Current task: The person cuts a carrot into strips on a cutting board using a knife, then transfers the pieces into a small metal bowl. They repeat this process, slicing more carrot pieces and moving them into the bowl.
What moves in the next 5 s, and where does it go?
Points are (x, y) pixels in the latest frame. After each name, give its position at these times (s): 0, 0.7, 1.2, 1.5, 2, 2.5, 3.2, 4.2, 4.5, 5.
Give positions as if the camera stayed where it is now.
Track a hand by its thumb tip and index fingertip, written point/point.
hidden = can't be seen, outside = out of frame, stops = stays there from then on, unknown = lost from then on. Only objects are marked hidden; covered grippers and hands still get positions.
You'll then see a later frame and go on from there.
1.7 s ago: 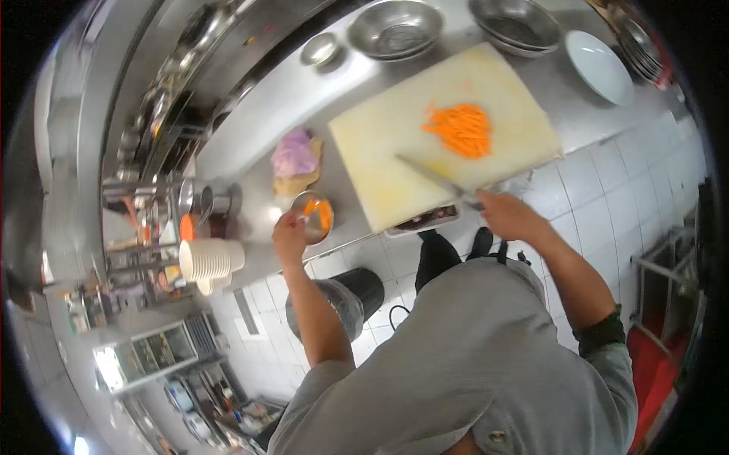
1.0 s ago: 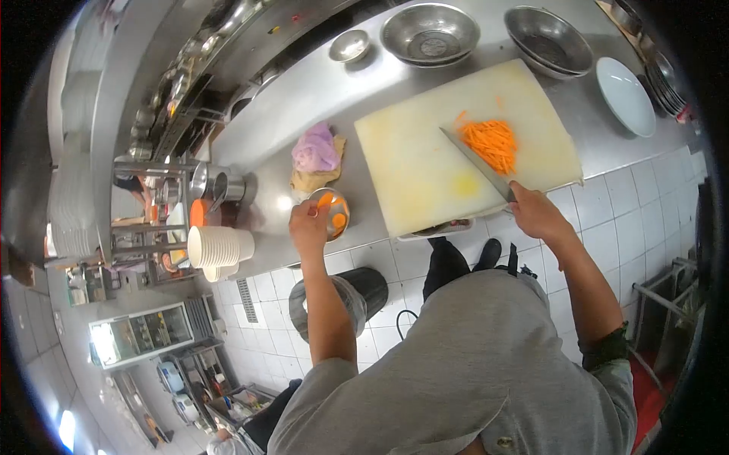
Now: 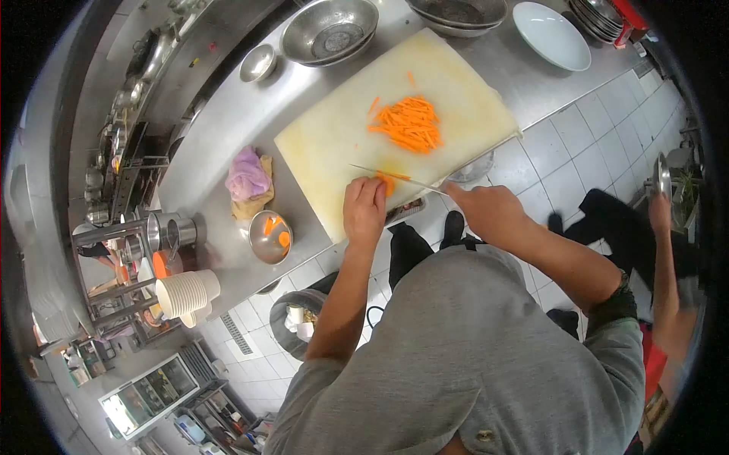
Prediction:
kitchen knife with orange handle: (416, 184) (402, 182) (414, 191) (407, 189) (405, 192) (408, 198) (421, 150) (425, 182) stops
round carrot slice: (285, 239) (285, 239) (285, 239) (285, 239) (285, 239) (285, 239) (285, 239) (395, 173) (393, 170) (394, 177)
left hand: (380, 187)/(379, 183) (380, 187)/(380, 186) (379, 190)/(378, 188) (377, 193)/(376, 191) (381, 194)/(381, 192) (378, 200)/(379, 197) (306, 207)/(299, 198) (392, 181)/(390, 178) (393, 179)/(392, 177) (387, 183)/(385, 178)
right hand: (472, 209)/(456, 190) (448, 201)/(439, 191) (457, 211)/(449, 199) (449, 212)/(444, 201) (451, 210)/(444, 197) (450, 217)/(448, 210) (457, 172)/(459, 163) (483, 210)/(468, 191) (468, 202)/(455, 187) (481, 199)/(465, 181)

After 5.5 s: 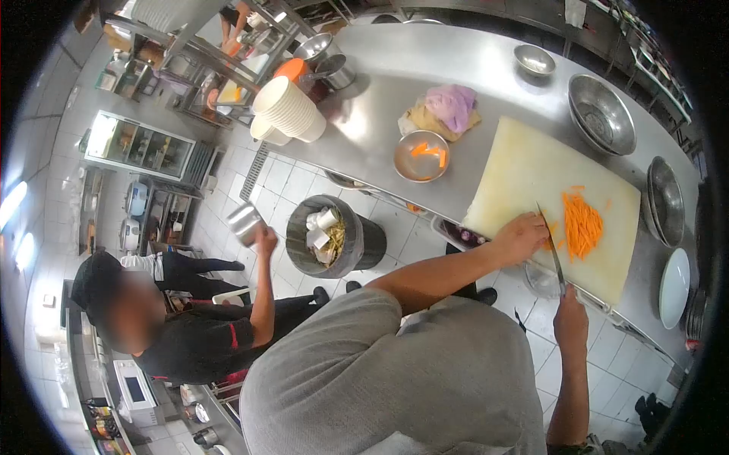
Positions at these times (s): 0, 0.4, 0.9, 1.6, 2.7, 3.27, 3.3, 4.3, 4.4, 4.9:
kitchen knife with orange handle: (556, 258) (557, 257) (555, 263) (552, 262) (541, 268) (562, 263) (562, 266) (557, 250) (568, 259) (542, 260)
small carrot piece: hidden hidden hidden hidden (433, 142) (551, 240) (551, 240) (549, 235) (549, 234) hidden
small carrot piece: hidden hidden hidden hidden hidden (457, 157) (457, 157) (457, 157) (457, 157) (438, 151)
left hand: (543, 241)/(547, 237) (541, 242)/(543, 238) (540, 241)/(544, 237) (541, 241)/(542, 240) (436, 141)/(436, 137) (540, 241)/(546, 238) (540, 241)/(545, 239) (536, 235)/(541, 233) (497, 186)/(499, 179) (439, 153)/(431, 150)
right hand: (564, 300)/(570, 285) (564, 301)/(570, 287) (563, 304)/(568, 293) (561, 305)/(564, 294) (547, 305)/(550, 302) (568, 307)/(572, 298) (569, 310)/(573, 299) (566, 287)/(566, 279) (572, 301)/(575, 296) (549, 301)/(552, 298)

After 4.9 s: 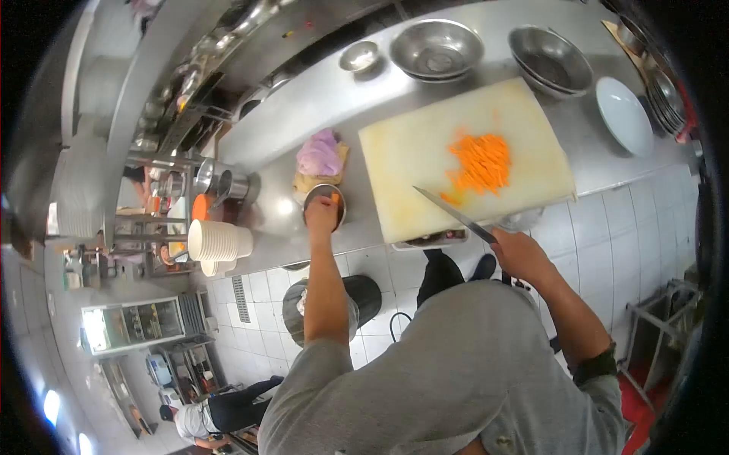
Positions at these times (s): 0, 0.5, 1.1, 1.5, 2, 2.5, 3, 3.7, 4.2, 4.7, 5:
kitchen knife with orange handle: (465, 221) (480, 209) (485, 215) (478, 217) (465, 210) (467, 207) (476, 223) (466, 224) (506, 191) (514, 195) (521, 198)
small carrot piece: (335, 198) (363, 182) (456, 206) (451, 211) (445, 218) hidden hidden hidden hidden hidden hidden
left hand: (337, 199)/(331, 200) (363, 190)/(365, 184) (448, 208)/(450, 205) (448, 218)/(452, 208) (448, 216)/(446, 213) (449, 217)/(450, 212) (445, 212)/(447, 211) (338, 198)/(330, 200) (329, 192)/(325, 195) (461, 180)/(463, 170) (468, 182)/(466, 161)
right hand: (498, 248)/(500, 243) (508, 239)/(509, 227) (523, 254)/(519, 235) (515, 248)/(512, 236) (504, 238)/(502, 229) (505, 239)/(499, 224) (508, 254)/(508, 242) (496, 252)/(500, 245) (529, 225)/(535, 216) (535, 234)/(547, 217) (543, 240)/(556, 223)

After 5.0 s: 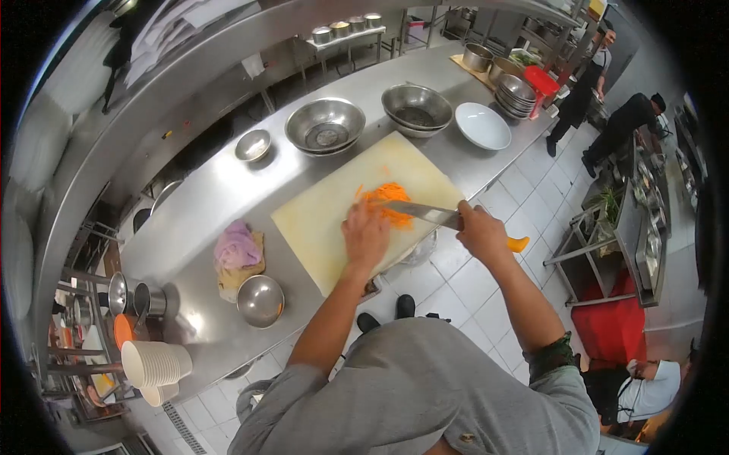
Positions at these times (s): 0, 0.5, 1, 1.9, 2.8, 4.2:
kitchen knife with orange handle: (433, 215) (420, 229) (431, 241) (457, 218) (433, 243) (428, 208)
small metal bowl: (261, 301) (260, 305) (301, 221) stops
pile of carrot strips: (388, 202) (388, 202) (388, 202) (388, 197) (395, 196) (310, 222)
left hand: (388, 222)/(380, 206) (287, 323)/(276, 312) (316, 244)/(314, 239) (433, 217)/(432, 200) (409, 199)/(404, 184) (307, 198)/(303, 192)
right hand: (462, 234)/(466, 218) (442, 259)/(449, 247) (451, 271)/(459, 254) (476, 237)/(479, 223) (446, 258)/(443, 264) (449, 242)/(444, 232)

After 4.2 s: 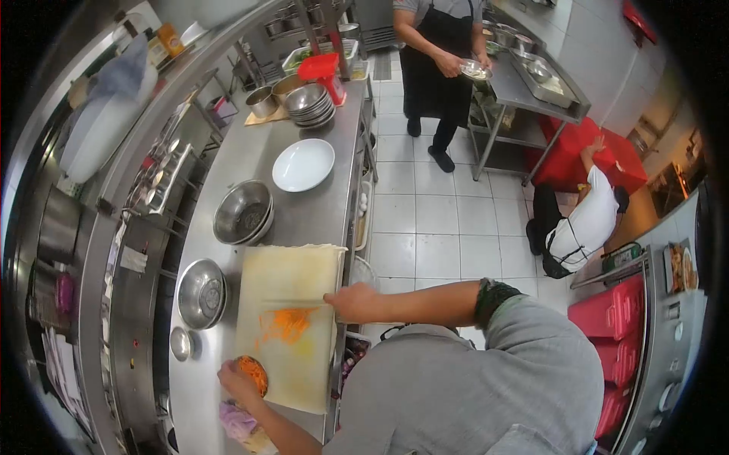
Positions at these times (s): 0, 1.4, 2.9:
kitchen knife with orange handle: (304, 301) (322, 335) (275, 344)
left hand: (232, 366)/(228, 363) (286, 317)/(274, 317) (246, 376)/(239, 373)
right hand: (343, 308)/(336, 302) (330, 340)/(333, 343) (298, 346)/(301, 344)

